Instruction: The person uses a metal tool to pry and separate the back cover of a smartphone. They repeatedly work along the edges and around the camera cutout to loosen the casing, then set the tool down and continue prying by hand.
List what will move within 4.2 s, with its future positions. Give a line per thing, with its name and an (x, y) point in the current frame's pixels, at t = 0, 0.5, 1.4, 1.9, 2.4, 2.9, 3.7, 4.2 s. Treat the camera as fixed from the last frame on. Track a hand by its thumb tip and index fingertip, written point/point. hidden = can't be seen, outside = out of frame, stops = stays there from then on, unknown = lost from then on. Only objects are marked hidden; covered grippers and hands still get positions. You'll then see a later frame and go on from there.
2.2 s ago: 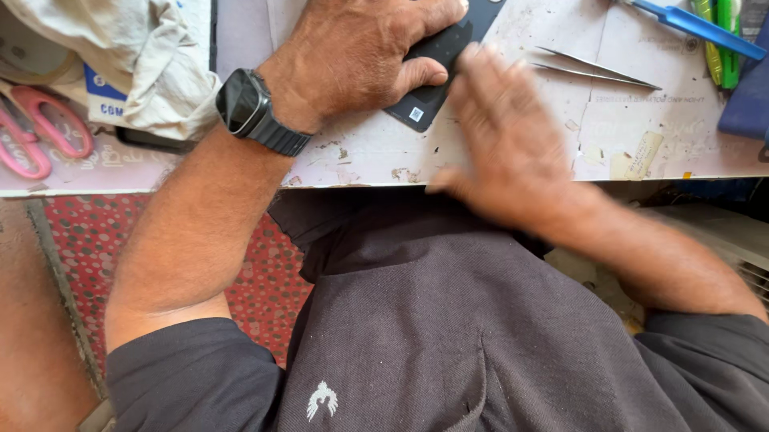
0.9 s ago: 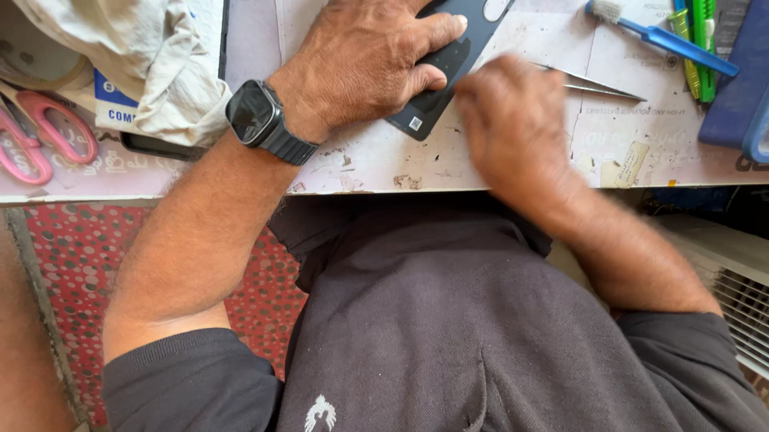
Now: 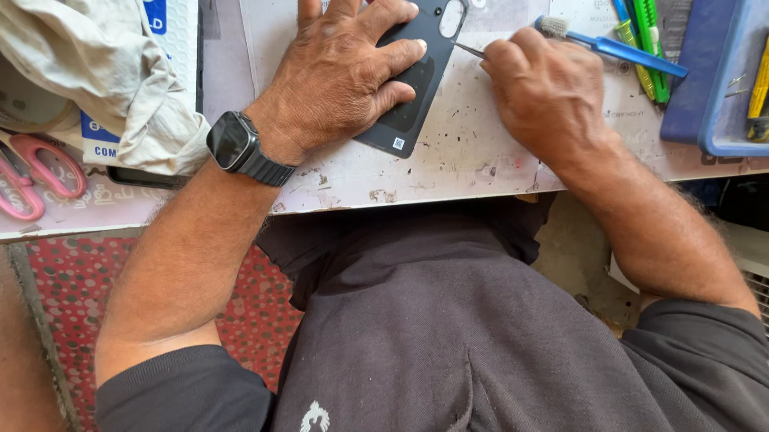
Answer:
black phone back cover: (406, 66) (402, 74) (398, 81) stops
metal tweezers: (483, 55) (488, 47) (484, 73) (480, 80) stops
left hand: (405, 94)/(412, 57) (402, 102)/(416, 76) (425, 112)/(425, 70) stops
right hand: (485, 73)/(500, 81) (493, 62)/(503, 64) (490, 98)/(493, 85) (486, 97)/(494, 98) (485, 103)/(494, 101) (484, 95)/(493, 103) (485, 91)/(498, 108) (481, 93)/(496, 110)

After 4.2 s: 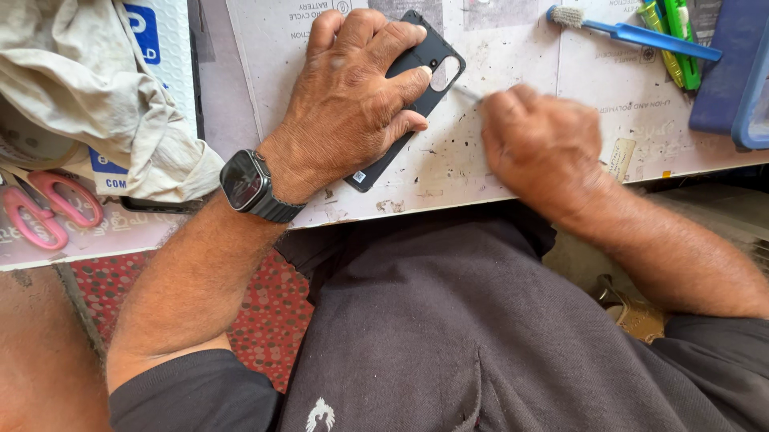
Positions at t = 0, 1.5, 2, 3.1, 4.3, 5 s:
black phone back cover: (390, 100) (391, 100) (393, 99) (387, 106) (367, 97) (375, 108)
metal tweezers: (477, 96) (484, 83) (485, 85) (519, 74) (484, 114) (471, 109)
left hand: (421, 128)/(419, 85) (422, 127)/(422, 81) (421, 127)/(421, 81) (418, 132)/(424, 90) (422, 118)/(412, 61) (429, 116)/(407, 59)
right hand: (484, 104)/(500, 122) (489, 96)/(506, 116) (495, 94)/(511, 108) (487, 93)/(503, 75) (486, 126)/(490, 113) (476, 110)/(490, 115)

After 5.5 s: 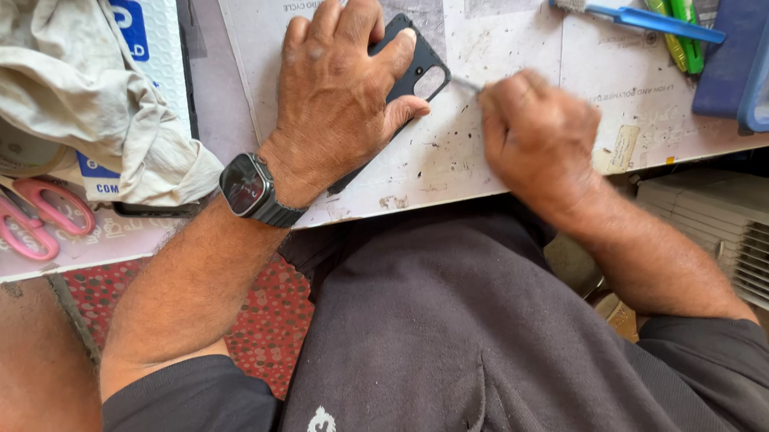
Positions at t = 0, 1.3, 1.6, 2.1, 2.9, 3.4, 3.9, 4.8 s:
black phone back cover: (370, 102) (371, 101) (371, 103) (371, 101) (361, 96) (352, 86) (350, 85) (344, 86)
metal tweezers: (473, 88) (471, 90) (469, 98) (479, 80) (482, 121) (463, 128) (466, 118) (464, 90)
left hand: (428, 111)/(402, 54) (427, 111)/(400, 55) (425, 110)/(399, 53) (430, 111)/(403, 53) (413, 130)/(425, 69) (408, 127)/(421, 92) (410, 126)/(421, 77) (416, 119)/(413, 85)
right hand: (481, 96)/(496, 110) (482, 94)/(496, 106) (480, 93)/(496, 106) (484, 85)/(503, 105) (488, 124)/(493, 121) (476, 133)/(477, 125) (476, 111)/(488, 117) (473, 101)/(483, 106)

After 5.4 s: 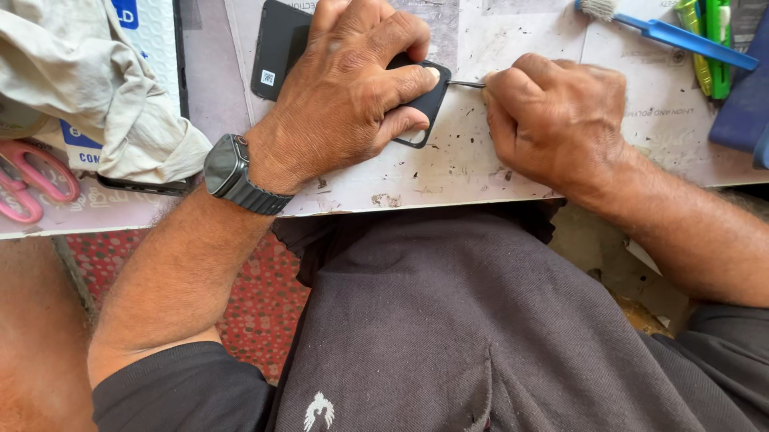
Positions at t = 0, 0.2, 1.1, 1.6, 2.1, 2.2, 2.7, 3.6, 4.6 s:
metal tweezers: (479, 85) (477, 82) (478, 102) (457, 94) (485, 207) (503, 245) (466, 125) (464, 121) (475, 94)
left hand: (423, 128)/(426, 88) (423, 129)/(428, 89) (422, 125)/(427, 86) (423, 127)/(405, 89) (421, 132)/(399, 89) (420, 131)/(400, 88) (420, 122)/(413, 89) (424, 127)/(412, 96) (427, 131)/(416, 97)
right hand: (489, 89)/(504, 104) (491, 90)/(504, 102) (489, 100)/(504, 113) (457, 90)/(466, 80) (480, 195)/(494, 185) (488, 234)/(510, 226) (477, 128)/(477, 117) (479, 112)/(483, 112) (488, 101)/(495, 106)

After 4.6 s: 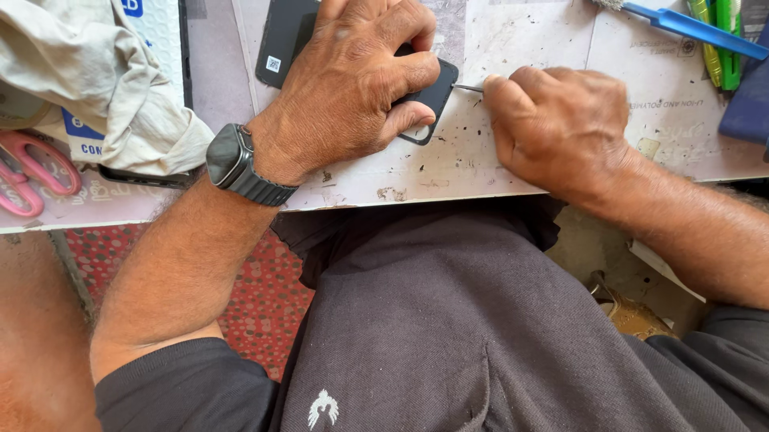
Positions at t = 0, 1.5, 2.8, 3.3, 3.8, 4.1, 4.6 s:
metal tweezers: (478, 89) (461, 118) (469, 102) (462, 120) (479, 87) (473, 110) hidden
right hand: (491, 95)/(498, 101) (488, 101)/(493, 112) (478, 114)/(482, 114) (487, 106)/(494, 115) (492, 97)/(500, 104) (492, 112)/(500, 113) (466, 126)/(450, 103)

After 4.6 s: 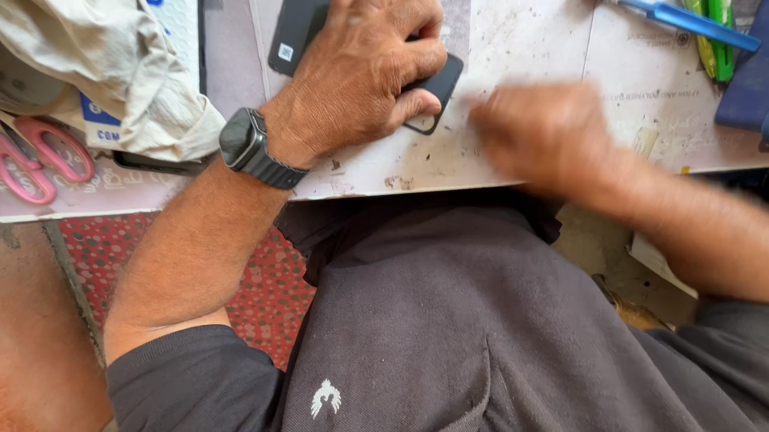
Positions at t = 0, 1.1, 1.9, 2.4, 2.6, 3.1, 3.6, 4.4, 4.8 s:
metal tweezers: hidden hidden (453, 252) (477, 214) (437, 315) (478, 130) (461, 126) stops
left hand: (436, 112)/(428, 78) (433, 113)/(419, 79) (423, 98)/(417, 76) (417, 75)/(411, 76) (416, 67)/(413, 66) (429, 92)/(425, 65) (430, 90)/(414, 69) stops
right hand: (476, 118)/(461, 95) (477, 142)/(458, 110) (461, 199)/(427, 171) (453, 196)/(422, 155) (424, 255)/(387, 233) (475, 134)/(478, 120) (467, 128)/(481, 133) (467, 121)/(477, 126) (469, 126)/(480, 135)

